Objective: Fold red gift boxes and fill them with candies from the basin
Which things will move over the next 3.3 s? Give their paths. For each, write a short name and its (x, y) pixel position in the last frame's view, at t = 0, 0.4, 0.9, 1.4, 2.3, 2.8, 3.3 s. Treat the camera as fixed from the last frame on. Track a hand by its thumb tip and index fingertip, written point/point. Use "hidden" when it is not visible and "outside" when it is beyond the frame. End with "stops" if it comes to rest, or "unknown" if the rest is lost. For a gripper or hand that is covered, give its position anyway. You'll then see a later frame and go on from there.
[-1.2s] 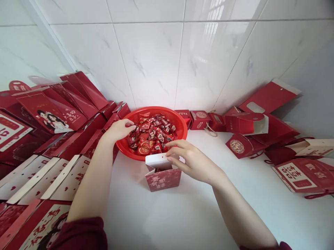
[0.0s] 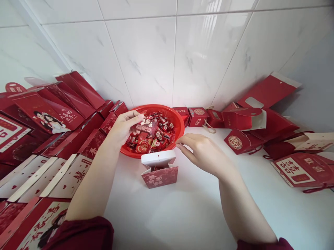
red floral gift box with white lettering: (160, 173) (160, 173) (161, 180) (162, 171) (161, 179) (158, 180) (156, 175)
dark red and white snack packet: (147, 125) (156, 159) (156, 187) hidden hidden hidden hidden
left hand: (145, 117)/(142, 121) (155, 154)/(153, 157) (150, 190)/(155, 199) unknown
right hand: (181, 146)/(177, 148) (175, 150)/(173, 152) (171, 165)/(167, 167) (171, 160)/(167, 159) (166, 175)/(165, 163) (174, 166)/(175, 172) (166, 163)/(176, 174)

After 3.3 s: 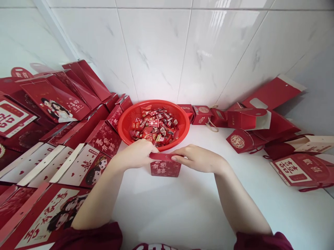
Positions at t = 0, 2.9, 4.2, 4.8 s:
red floral gift box with white lettering: (165, 165) (85, 121) stops
left hand: (156, 158)/(152, 163) (169, 150)/(171, 145) unknown

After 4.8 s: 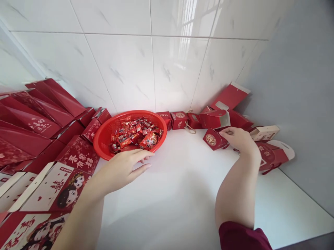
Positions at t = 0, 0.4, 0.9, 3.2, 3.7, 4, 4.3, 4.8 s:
red faceted box with gold emblem: (214, 140) (214, 140) (186, 140) (194, 141) stops
red box with cord handles and white interior: (216, 119) (206, 124) (180, 161) (180, 161) (180, 161) (180, 161) (180, 161) (177, 167)
left hand: (150, 165)/(155, 156) (146, 167)/(151, 159) (147, 164)/(153, 156) (175, 185)/(185, 183) (173, 184)/(172, 185) (170, 179)/(167, 180) (175, 180)/(178, 168) (168, 175)/(167, 176)
right hand: (221, 133)/(222, 134) (213, 137)/(210, 136) (184, 139)/(183, 144) (150, 151)/(150, 153) (150, 151)/(150, 154) (150, 151)/(150, 154) (149, 152)/(148, 157) (173, 154)/(173, 146)

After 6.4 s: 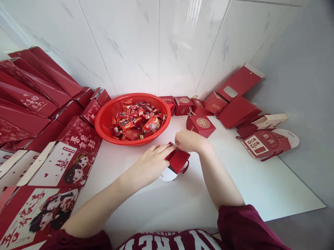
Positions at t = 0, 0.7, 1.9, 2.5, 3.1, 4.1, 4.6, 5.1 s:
red box with cord handles and white interior: (176, 160) (172, 164) (170, 161) (166, 159) (168, 159) (158, 167) (143, 169) (151, 169)
left hand: (165, 162)/(176, 161) (164, 176)/(165, 152) (165, 175)/(170, 142) (159, 173)/(164, 140) (168, 173)/(168, 144) (158, 179)/(144, 147) (142, 183)/(137, 146) (150, 193)/(146, 151)
right hand: (180, 144)/(181, 147) (177, 147)/(178, 149) (173, 145)/(179, 152) (176, 152)/(171, 151) (176, 152)/(172, 153) (169, 161)/(163, 146) (150, 198)/(155, 148) (154, 189)/(163, 147)

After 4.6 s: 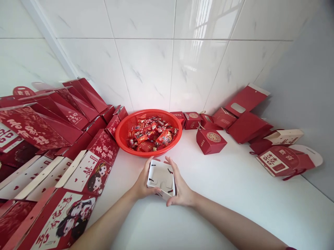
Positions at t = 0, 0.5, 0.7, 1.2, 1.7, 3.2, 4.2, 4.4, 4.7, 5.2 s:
small orange-red wrapped candy: hidden hidden hidden hidden hidden (166, 156) (166, 182) stops
left hand: (160, 192)/(154, 156) (167, 204)/(162, 161) (167, 195)/(161, 162) (166, 191)/(159, 159) (166, 197)/(161, 161) stops
right hand: (168, 208)/(171, 159) (171, 200)/(178, 158) (169, 195)/(176, 158) (174, 145)/(169, 139) (154, 138)/(154, 135) (166, 158)/(160, 159) (161, 167)/(151, 170) (161, 157)/(154, 160) (151, 149)/(152, 154) (149, 146)/(149, 141)

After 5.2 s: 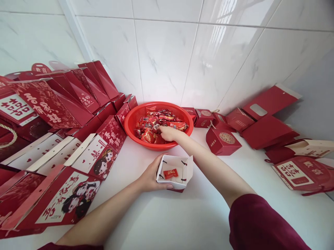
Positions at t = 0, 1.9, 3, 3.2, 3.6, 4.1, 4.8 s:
red snack packet with white flower pattern: hidden hidden hidden hidden (159, 134) (170, 141) (177, 150)
left hand: (172, 189)/(169, 156) (170, 188)/(166, 152) (169, 187)/(166, 152) (169, 187)/(166, 153) (170, 185)/(166, 152) (171, 180)/(168, 152) (172, 182)/(169, 152)
right hand: (157, 137)/(157, 133) (175, 128)/(177, 133) (157, 145)/(154, 142) unknown

